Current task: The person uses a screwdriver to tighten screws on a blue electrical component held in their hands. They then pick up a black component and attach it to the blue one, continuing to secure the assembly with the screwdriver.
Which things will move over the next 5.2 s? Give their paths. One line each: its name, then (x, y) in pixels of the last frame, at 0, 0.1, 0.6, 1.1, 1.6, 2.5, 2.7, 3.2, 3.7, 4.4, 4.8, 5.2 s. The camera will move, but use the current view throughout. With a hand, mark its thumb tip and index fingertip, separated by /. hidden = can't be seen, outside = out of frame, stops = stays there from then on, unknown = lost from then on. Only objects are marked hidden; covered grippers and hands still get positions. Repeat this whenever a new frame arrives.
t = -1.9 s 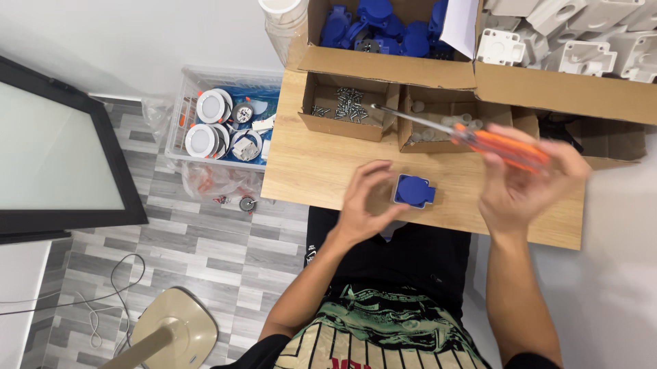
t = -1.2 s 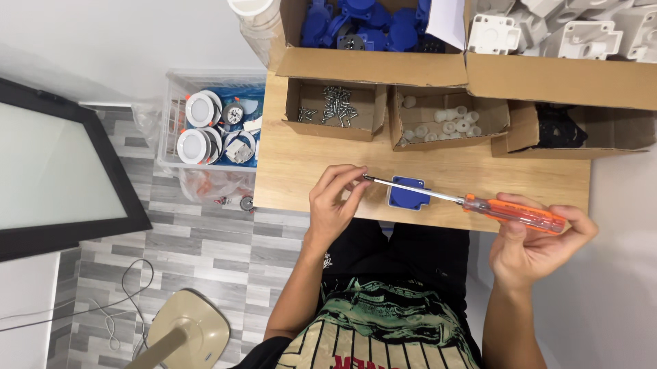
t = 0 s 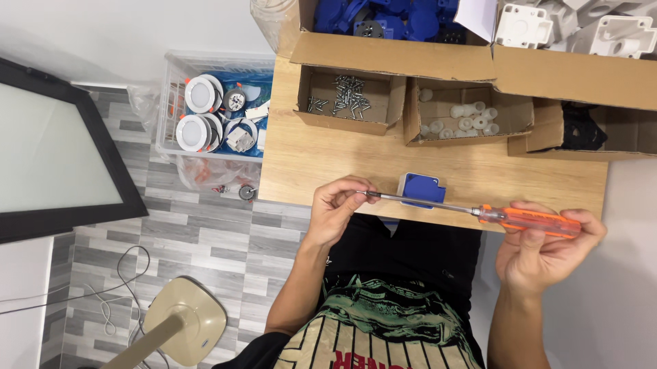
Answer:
orange-handled screwdriver: (485, 213) (486, 215) (515, 223) (579, 244) (564, 219) (509, 184) (507, 182) (512, 194) (505, 195) (504, 202) (497, 202) (499, 220)
small metal screw: (361, 192) (364, 194) (391, 212) (423, 244) (444, 205) (450, 184) stops
left hand: (365, 196)/(368, 190) (367, 199)/(371, 193) (394, 217)/(392, 213) (427, 231)/(430, 184) (429, 228)/(416, 174) (428, 224)/(418, 183) stops
right hand: (537, 229)/(569, 218) (540, 231)/(571, 221) (572, 233)/(593, 223) outside/(632, 225) (646, 236)/(614, 200) (528, 205)/(565, 146) (504, 194)/(560, 143) (520, 211)/(543, 169) (471, 208)/(527, 171) (509, 229)/(527, 184) (456, 208)/(517, 184) (527, 229)/(498, 206)

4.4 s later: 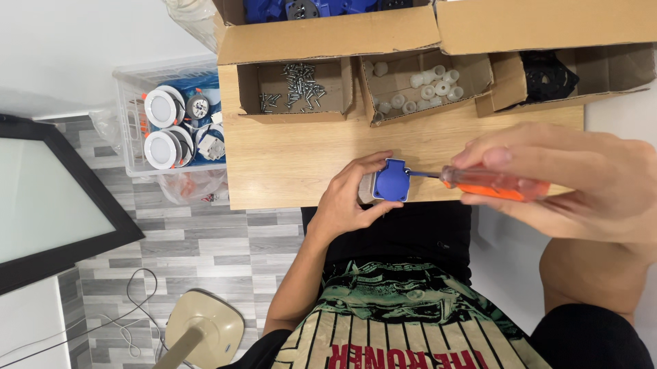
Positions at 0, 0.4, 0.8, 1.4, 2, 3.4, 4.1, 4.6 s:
orange-handled screwdriver: (465, 179) (460, 178) (461, 200) (450, 185) (449, 183) (446, 194) (444, 187) (452, 203)
right hand: (477, 205)/(483, 158) (420, 191)/(477, 156) (496, 202)/(454, 188) (403, 199)/(452, 157) (458, 205)/(433, 162) (407, 191)/(421, 169) (430, 210)/(429, 166) (383, 209)/(426, 171)

